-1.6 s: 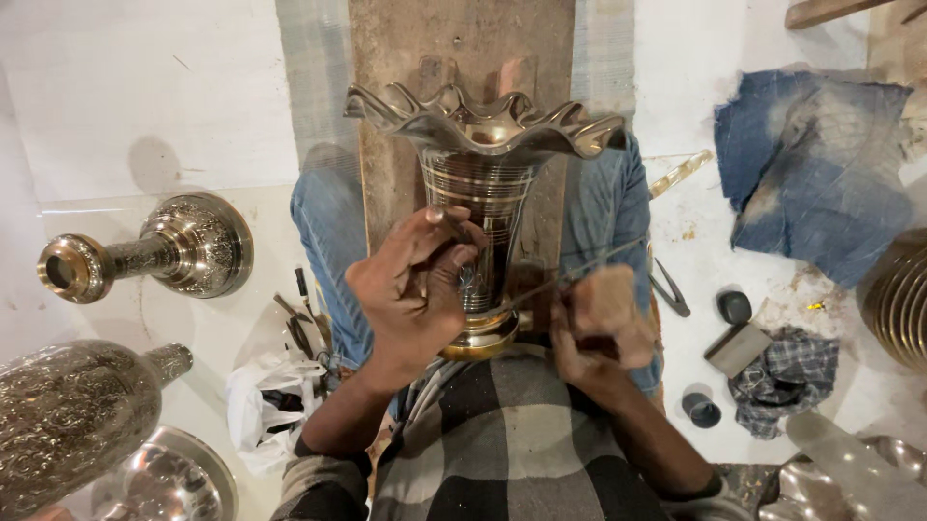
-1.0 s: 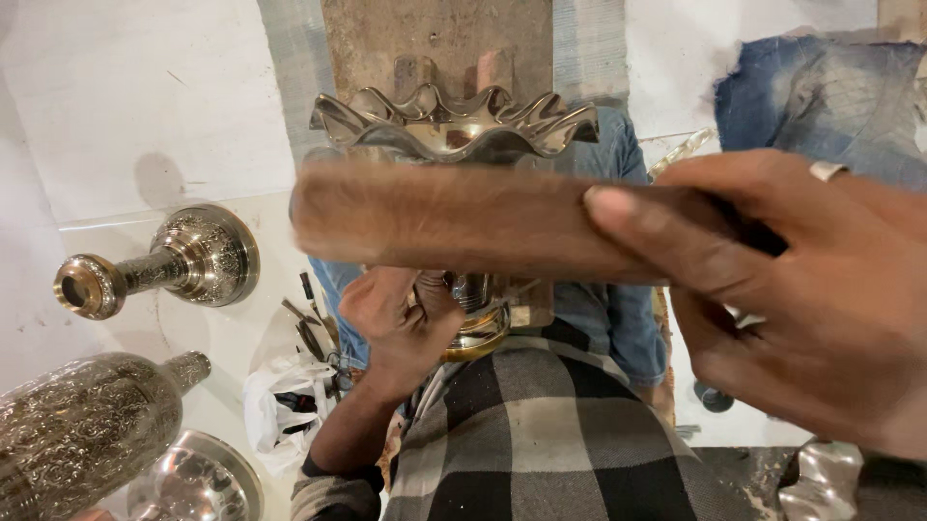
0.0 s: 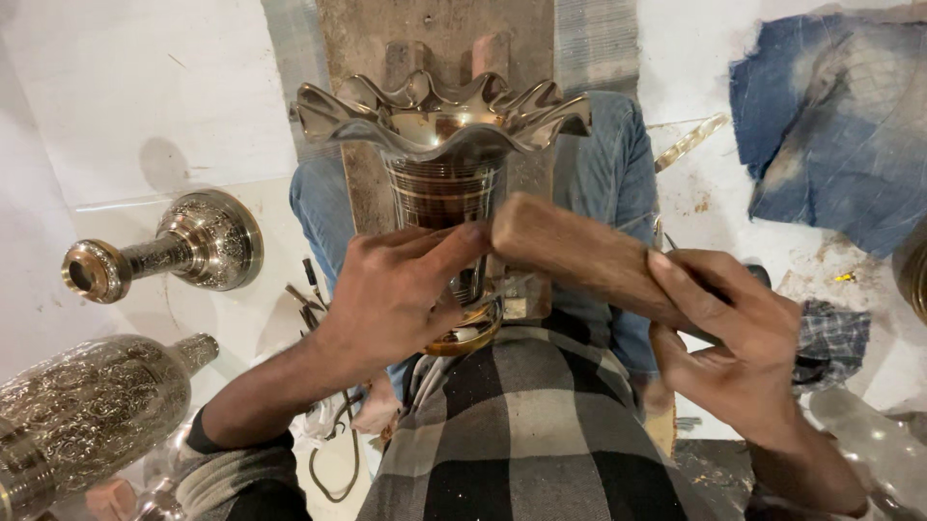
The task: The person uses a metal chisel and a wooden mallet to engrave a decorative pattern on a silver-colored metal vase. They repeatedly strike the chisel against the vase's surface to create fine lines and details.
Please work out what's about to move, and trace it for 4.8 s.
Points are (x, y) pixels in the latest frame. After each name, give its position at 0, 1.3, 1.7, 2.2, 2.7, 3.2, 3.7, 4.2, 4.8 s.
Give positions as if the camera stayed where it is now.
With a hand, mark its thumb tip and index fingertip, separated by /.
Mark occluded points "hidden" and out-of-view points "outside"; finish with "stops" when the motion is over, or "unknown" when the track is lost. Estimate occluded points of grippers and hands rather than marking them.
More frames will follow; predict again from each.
wooden mallet stick: (605, 266) (621, 320) (674, 234) (534, 233) (486, 184) (576, 118) (632, 260) (632, 236) (589, 187)
small metal chisel: hidden hidden (506, 231) (493, 228) (480, 226) (467, 223) (531, 228) hidden hidden
left hand: (446, 277)/(498, 223) (454, 258)/(540, 252) (443, 268)/(489, 229) (442, 267)/(455, 236) (433, 230)/(427, 210) (450, 267)/(459, 205) (444, 239)/(518, 215) (461, 241)/(518, 207) (451, 231)/(458, 192)
right hand: (661, 321)/(649, 250) (611, 351)/(648, 327) (672, 299)/(700, 242) (656, 272)/(569, 216) (623, 243)/(563, 164) (685, 247)/(638, 147) (668, 331)/(679, 253) (711, 290)/(730, 227) (758, 250)/(620, 170)

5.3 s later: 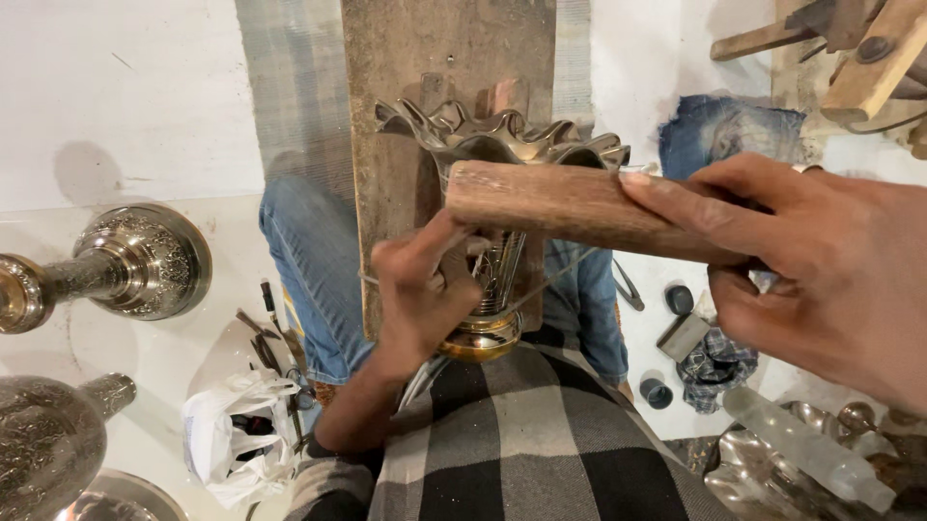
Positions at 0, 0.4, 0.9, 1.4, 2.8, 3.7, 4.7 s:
wooden mallet stick: (597, 211) (607, 186) (537, 140) (700, 125) (668, 285) (640, 219) (682, 200)
small metal chisel: hidden (484, 227) (430, 213) (424, 278) (556, 245) (526, 228) (551, 231)
left hand: (464, 253)/(479, 200) (468, 229)/(489, 204) (438, 217)/(428, 195) (445, 290)/(425, 262) (512, 229)/(583, 238) (484, 229)/(542, 208) (480, 228)/(552, 212)
right hand: (726, 281)/(648, 200) (698, 251)/(661, 168) (690, 199)/(615, 102) (625, 156)/(622, 124) (650, 331)/(693, 294) (701, 290)/(744, 204) (658, 279)/(705, 230)

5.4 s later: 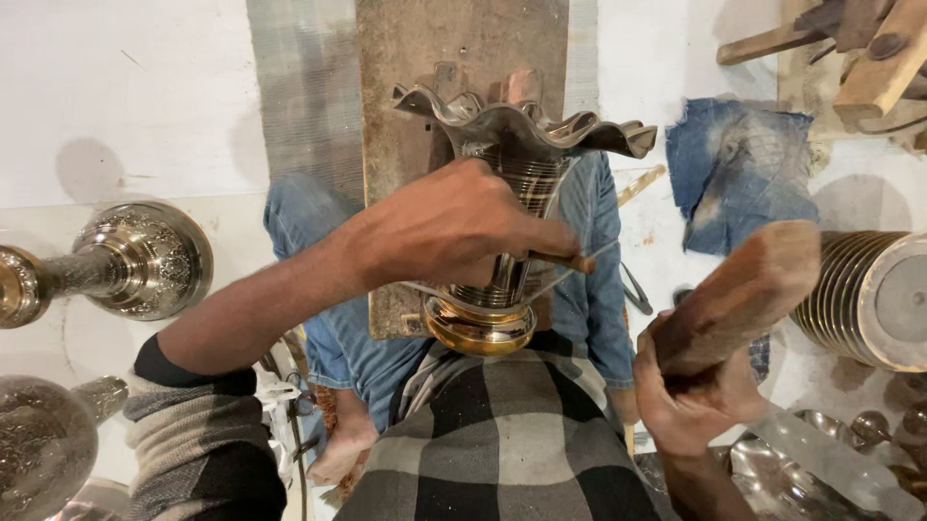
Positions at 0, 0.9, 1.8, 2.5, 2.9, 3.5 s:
wooden mallet stick: (731, 304) (663, 301) (574, 155) (505, 191) (470, 166) (499, 217)
small metal chisel: (559, 259) (504, 241) (486, 254) (473, 253) (471, 259) hidden
left hand: (515, 223)/(580, 245) (500, 258)/(521, 235) (478, 269)/(491, 236) (468, 252)/(472, 235) (460, 257)/(473, 244) (459, 278)/(471, 252)
right hand: (653, 342)/(690, 312) (615, 351)/(662, 306) (691, 249)/(649, 126) (667, 230)/(565, 152) (646, 213)/(547, 128) (662, 245)/(563, 193)

